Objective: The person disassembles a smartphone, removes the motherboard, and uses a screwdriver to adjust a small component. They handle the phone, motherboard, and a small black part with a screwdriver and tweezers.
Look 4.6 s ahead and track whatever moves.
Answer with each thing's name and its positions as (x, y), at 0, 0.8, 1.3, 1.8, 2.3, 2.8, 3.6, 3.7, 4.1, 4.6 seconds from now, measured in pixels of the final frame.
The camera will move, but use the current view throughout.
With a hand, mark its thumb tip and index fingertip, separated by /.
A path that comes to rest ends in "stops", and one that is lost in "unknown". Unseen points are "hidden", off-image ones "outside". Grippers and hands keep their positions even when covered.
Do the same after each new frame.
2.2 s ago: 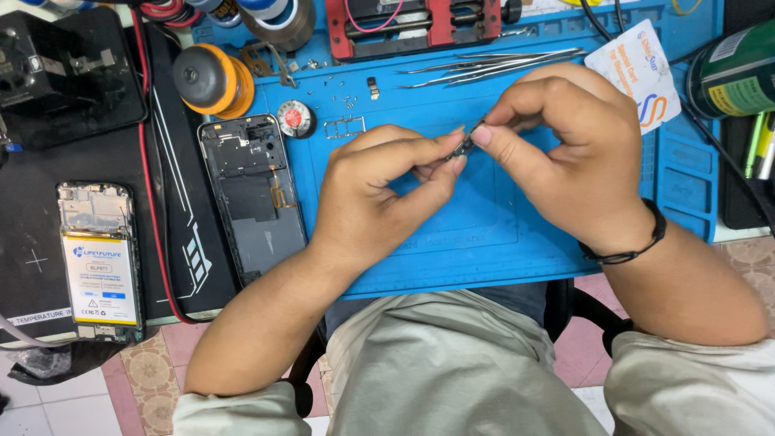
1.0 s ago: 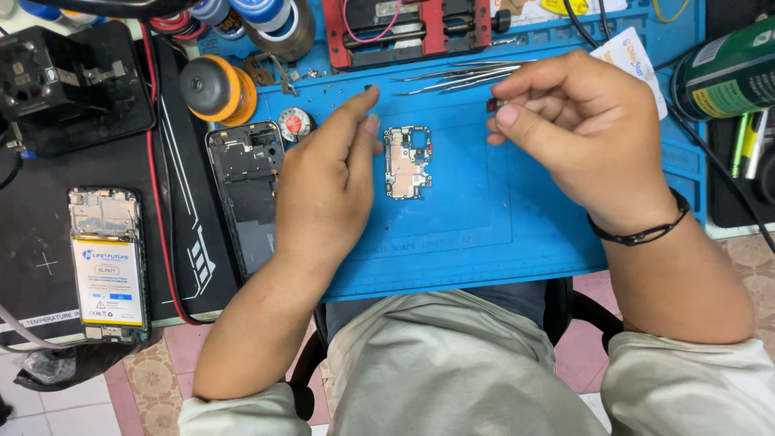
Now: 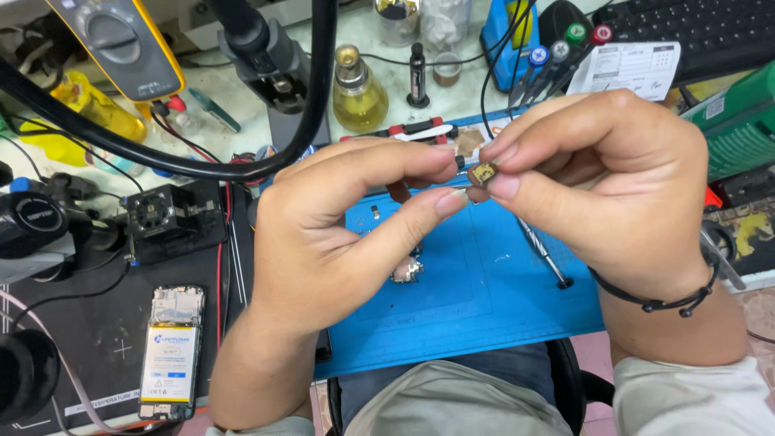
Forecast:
gold-backed camera module with flex connector: (482, 174) (492, 212) (498, 203) (490, 213) (493, 218) (493, 222) (490, 229) (489, 229) (491, 228) (493, 219)
left hand: (450, 202)/(441, 153) (482, 237)/(465, 150) (475, 235)/(478, 164) (473, 232)/(469, 196) (477, 240)/(470, 197) (475, 241)/(474, 201) (476, 257)/(468, 225) (471, 258)/(466, 220) (473, 259)/(467, 218) (467, 244)/(467, 216)
right hand: (504, 177)/(524, 153) (507, 218)/(533, 199) (515, 203)/(530, 179) (520, 234)/(527, 201) (521, 239)/(528, 203) (521, 241)/(538, 190) (521, 243)/(532, 192) (520, 246)/(531, 194) (521, 239)/(529, 204) (519, 234)/(534, 196)

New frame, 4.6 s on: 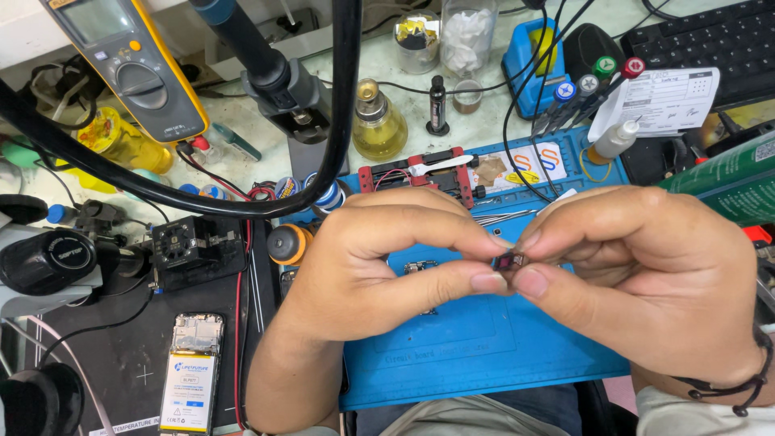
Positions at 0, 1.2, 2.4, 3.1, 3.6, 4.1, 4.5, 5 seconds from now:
gold-backed camera module with flex connector: (507, 262) (509, 259) (512, 254) (505, 265) (491, 202) (496, 216) (500, 228) (491, 271)
small black camera module: (496, 231) (496, 231) (496, 231) (496, 231) (496, 231) (520, 235) (548, 238) (606, 246)
left hand: (482, 285)/(482, 259) (479, 277)/(479, 256) (483, 277)/(483, 250) (493, 283)/(498, 245) (503, 228)/(496, 188) unknown
right hand: (534, 276)/(546, 241) (532, 271)/(548, 242) (542, 262)/(548, 231) (530, 273)/(541, 237) (549, 191)/(546, 171) (498, 241)/(502, 228) (483, 233)/(476, 212) (629, 244)/(613, 212)

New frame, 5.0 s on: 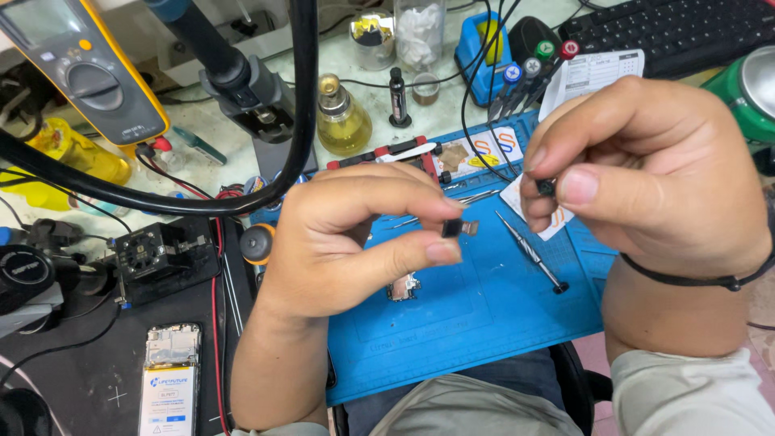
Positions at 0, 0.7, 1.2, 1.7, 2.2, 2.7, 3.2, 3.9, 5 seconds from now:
gold-backed camera module with flex connector: (455, 228) (457, 265) (464, 264) (474, 262) (479, 264) (482, 264) (488, 265) (486, 268) (487, 272)
small black camera module: (546, 188) (560, 214) (553, 226) (546, 236) (549, 253) (542, 252) (543, 244) (539, 249) (545, 262)
left hand: (441, 252)/(441, 213) (447, 296)/(442, 254) (453, 296)/(448, 255) (458, 294)/(458, 253) (462, 292)/(462, 255) (464, 294)/(463, 254) (470, 294)/(470, 257) (464, 292)/(466, 259) (464, 297)/(468, 258)
right hand: (566, 187)/(551, 163) (603, 200)/(570, 189) (596, 209)/(568, 209) (581, 234)/(557, 173) (578, 259)/(568, 189) (569, 249)/(559, 188) (574, 237)/(560, 192) (572, 241)/(552, 225) (577, 256)/(557, 231)

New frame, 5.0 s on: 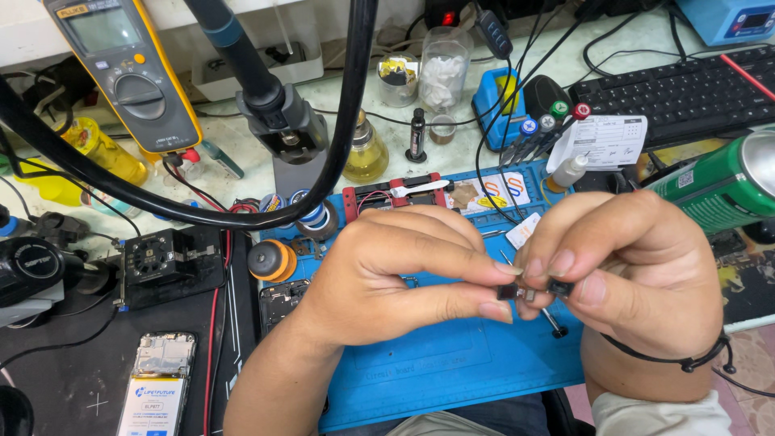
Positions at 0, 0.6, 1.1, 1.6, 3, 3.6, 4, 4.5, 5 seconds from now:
gold-backed camera module with flex connector: (510, 292) (509, 279) (513, 273) (513, 266) (514, 259) (441, 258) (411, 258) (411, 258) (402, 267)
small black camera module: (561, 288) (551, 270) (547, 257) (532, 248) (530, 259) (516, 216) (511, 200) (441, 295) (440, 299)
left hand: (486, 315)/(494, 278) (491, 302)/(499, 270) (495, 295)/(499, 266) (496, 291)/(499, 262) (497, 281)/(494, 258) (436, 252)/(433, 231) (427, 254)/(423, 231) (404, 256)/(396, 229) (419, 408)/(413, 382)
right hand: (589, 284)/(572, 262) (576, 268)/(570, 254) (568, 257)/(568, 232) (556, 255)/(561, 242) (537, 267)/(564, 234) (618, 193)/(615, 179) (529, 214)/(518, 209) (446, 300)/(430, 288) (420, 274)/(420, 268)

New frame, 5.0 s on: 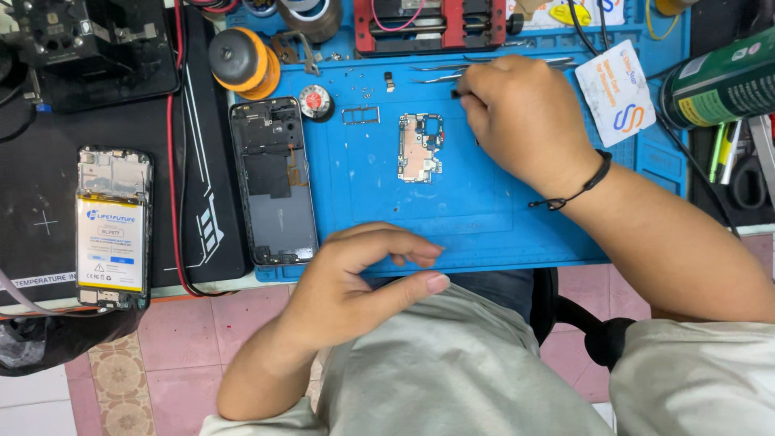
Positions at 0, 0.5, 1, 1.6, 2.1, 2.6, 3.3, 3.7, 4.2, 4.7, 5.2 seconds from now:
gold-backed camera module with flex connector: (457, 93) (467, 106) (583, 50) (636, 34) (762, 95) (724, 163) (682, 168) (658, 173) (635, 173) (603, 173) (560, 207)
small black camera module: (483, 139) (480, 144) (480, 144) (481, 142) (454, 185) (471, 222) (475, 233) (476, 236) (477, 235) (484, 233) (497, 258)
left hand: (438, 284)/(434, 252) (473, 231)/(466, 211) (489, 156)/(507, 112) (498, 146)/(508, 83) (466, 173)/(401, 90) (483, 219)/(413, 132) (478, 229)/(420, 149) (480, 231)/(425, 150) (480, 232)/(431, 154) (481, 235)/(436, 165) (486, 254)/(457, 184)
right hand: (464, 98)/(465, 88) (468, 104)/(460, 87) (541, 69)/(529, 46) (552, 62)/(539, 49) (545, 203)/(546, 164) (537, 227)/(546, 198) (522, 232)/(542, 198) (520, 232)/(533, 206) (515, 233)/(523, 204) (507, 231)/(514, 205) (511, 254)/(512, 230)

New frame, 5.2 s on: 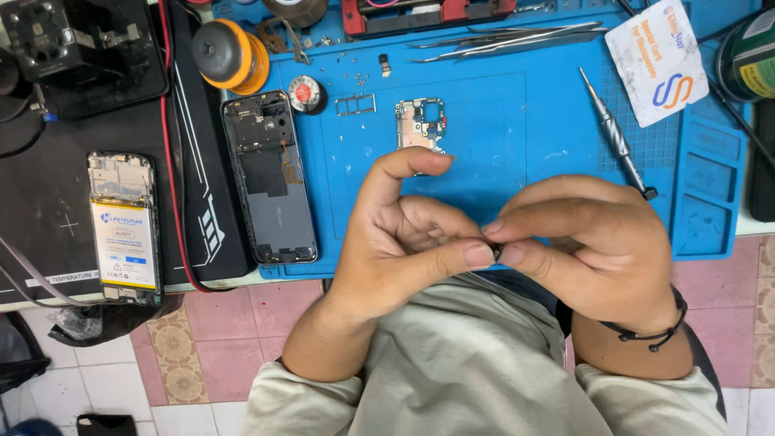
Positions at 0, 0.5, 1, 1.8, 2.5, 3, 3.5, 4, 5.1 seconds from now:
gold-backed camera module with flex connector: (498, 251) hidden hidden hidden (513, 260) (517, 248) (512, 254) stops
small black camera module: (493, 249) (497, 249) (491, 245) (502, 252) (491, 269) (493, 251) (496, 250) (496, 250) (497, 256)
left hand: (471, 251)/(441, 169) (473, 250)/(442, 171) (473, 245)/(448, 172) (495, 268)/(505, 231) (488, 285)/(497, 248) (491, 270)/(493, 236) (490, 271)/(492, 238) (493, 271)/(494, 235) (495, 275)/(495, 241)
right hand: (502, 251)/(502, 225) (499, 251)/(499, 229) (500, 245)/(503, 230) (523, 246)/(510, 240) (531, 260)/(516, 251) (543, 247)/(537, 239) (538, 253)/(532, 239) (530, 250)/(528, 238) (527, 253)/(525, 241)

